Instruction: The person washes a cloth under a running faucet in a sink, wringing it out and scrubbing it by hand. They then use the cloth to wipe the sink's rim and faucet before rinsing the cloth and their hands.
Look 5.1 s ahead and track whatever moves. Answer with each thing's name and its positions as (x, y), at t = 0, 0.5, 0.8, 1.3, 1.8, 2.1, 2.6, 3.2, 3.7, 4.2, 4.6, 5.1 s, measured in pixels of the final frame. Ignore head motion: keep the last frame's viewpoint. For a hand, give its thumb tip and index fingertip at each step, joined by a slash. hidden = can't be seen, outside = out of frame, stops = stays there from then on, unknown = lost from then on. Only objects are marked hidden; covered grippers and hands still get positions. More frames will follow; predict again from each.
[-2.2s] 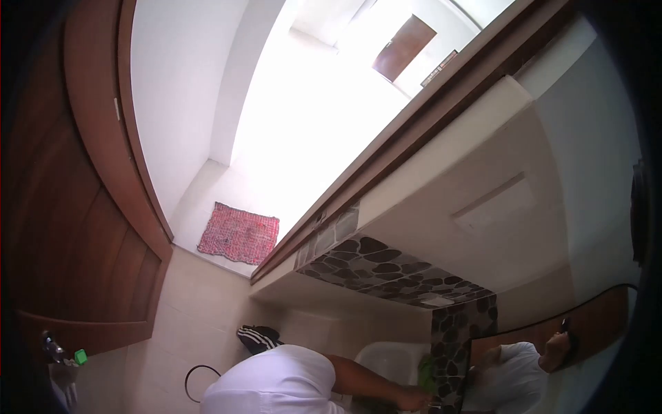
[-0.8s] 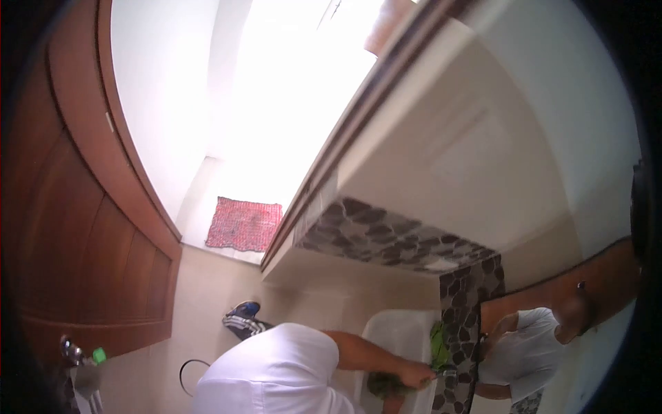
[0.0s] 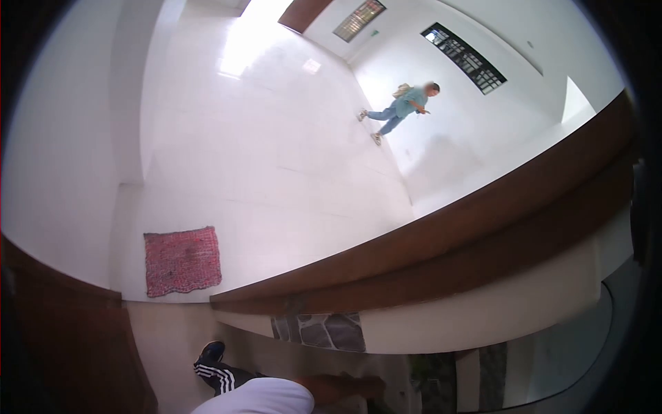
olive green cloth: hidden hidden (421, 377) (394, 385) (405, 389) (418, 381) (390, 374) (432, 384) (397, 388) (387, 386) (414, 383) (383, 380)
left hand: (374, 396)/(374, 393) (397, 369)/(396, 371) (417, 375)/(428, 349) (420, 380)/(414, 375) (409, 379)/(407, 369) (435, 375)/(432, 368) (413, 385)/(406, 379) (434, 382)/(434, 376) (401, 376)/(399, 368) (401, 373)/(392, 369) (428, 379)/(420, 373) (416, 384)/(407, 381)
right hand: (385, 403)/(387, 403) (399, 402)/(410, 394) (434, 385)/(425, 377) (396, 383)/(389, 376) (418, 383)/(412, 380) (407, 393)/(406, 389) (397, 380)/(397, 375) (436, 385)/(433, 381) (407, 393)/(401, 388) (403, 379)/(394, 376) (408, 391)/(407, 385) (390, 380)/(386, 374)

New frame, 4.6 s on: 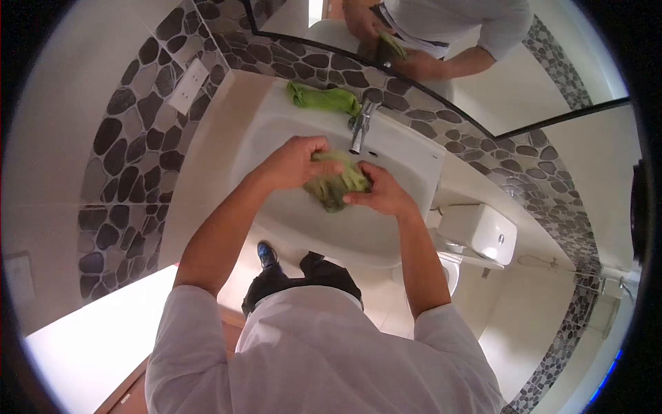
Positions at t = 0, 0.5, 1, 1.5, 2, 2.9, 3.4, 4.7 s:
olive green cloth: (336, 181) (319, 192) (339, 189) (338, 189) (338, 203) (300, 191) (343, 200) (351, 207)
left hand: (338, 167)/(324, 160) (361, 169)/(352, 167) (343, 175)/(333, 168) (315, 183)/(311, 164) (365, 166)/(352, 165) (301, 200)/(306, 160) (368, 237)/(376, 222) (360, 230)/(362, 217)
right hand: (347, 194)/(348, 180) (352, 169)/(338, 168) (343, 177)/(341, 173) (373, 177)/(362, 178) (356, 166)/(343, 167) (364, 131)/(383, 120) (370, 187)/(352, 185) (351, 183)/(344, 187)

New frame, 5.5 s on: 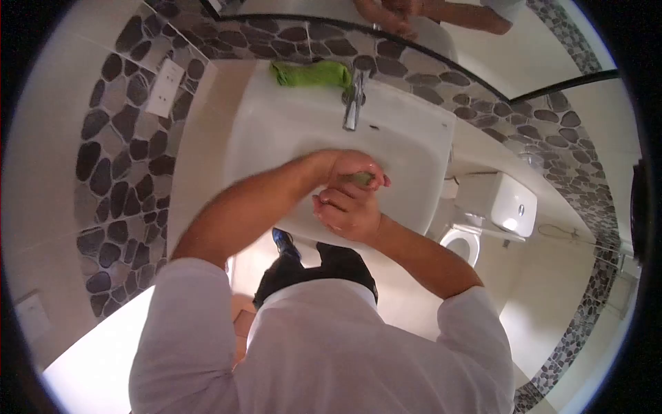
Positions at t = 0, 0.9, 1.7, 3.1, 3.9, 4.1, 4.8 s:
olive green cloth: (360, 181) (451, 210) (441, 127) (377, 168) (343, 148) (345, 148) (335, 144)
bright green cloth: (311, 75) (315, 71) (335, 184) (302, 71) stops
left hand: (381, 181)/(375, 185) (317, 91)/(320, 67) (335, 203)/(325, 185) (337, 91)/(349, 59) (356, 99)/(362, 79) (318, 122)/(311, 100) (314, 131)/(301, 128)
right hand: (325, 204)/(330, 210) (471, 192)/(472, 205) (433, 145)/(450, 137) (378, 174)/(385, 154) (370, 127)/(353, 128) (370, 129)/(352, 131) (358, 136)/(341, 130)

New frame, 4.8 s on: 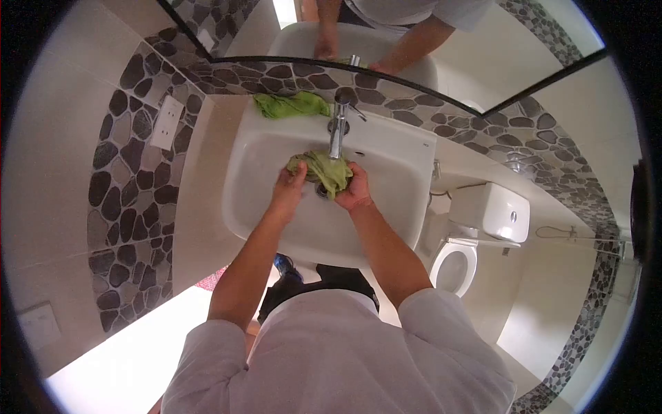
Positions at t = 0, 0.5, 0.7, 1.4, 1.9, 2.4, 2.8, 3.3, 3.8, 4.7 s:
olive green cloth: (324, 172) (340, 175) (335, 172) (328, 170) (327, 170) (345, 174) (335, 176) (332, 197) (332, 187) (331, 172)
left hand: (304, 161)/(292, 158) (336, 164)/(322, 151) (331, 171)/(321, 148) (342, 175)/(333, 162) (333, 158)/(326, 158) (352, 170)/(343, 167) (315, 153)/(324, 163) (355, 183)/(344, 196) (353, 203)/(345, 203) (343, 168)/(322, 163)
right hand: (345, 162)/(329, 157) (348, 164)/(332, 161) (336, 161)/(320, 162) (337, 160)/(327, 159) (340, 156)/(329, 153) (341, 154)/(329, 157) (351, 161)/(340, 158) (309, 226)/(313, 222) (307, 241)/(302, 230) (337, 163)/(323, 160)

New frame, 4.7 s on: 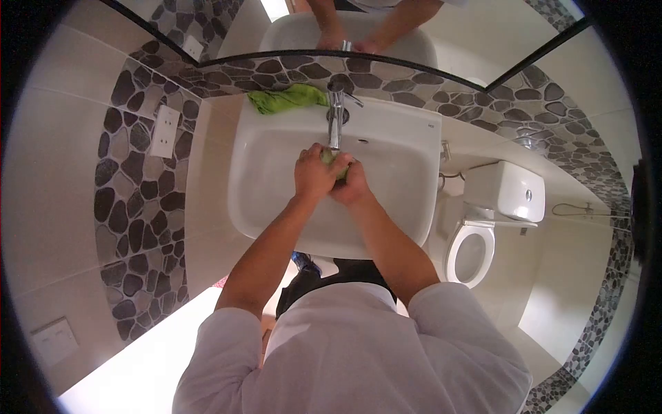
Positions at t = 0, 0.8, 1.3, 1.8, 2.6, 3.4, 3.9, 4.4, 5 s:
olive green cloth: (334, 162) (350, 169) (340, 165) (334, 166) hidden (373, 182) (401, 200) (354, 182) hidden
left hand: (345, 157)/(324, 154) (353, 174)/(343, 158) (355, 178)/(352, 160) (332, 158)/(325, 168) (360, 204)/(353, 202) (394, 142)/(382, 126) (355, 233)/(366, 205) (323, 155)/(332, 174) (380, 197)/(367, 197)
right hand: (340, 152)/(325, 150) (359, 153)/(345, 148) (336, 148)/(323, 147) (346, 147)/(334, 150) (315, 234)/(306, 229) (346, 207)/(349, 204) (414, 168)/(416, 173) (384, 149)/(387, 162) (327, 231)/(329, 232)

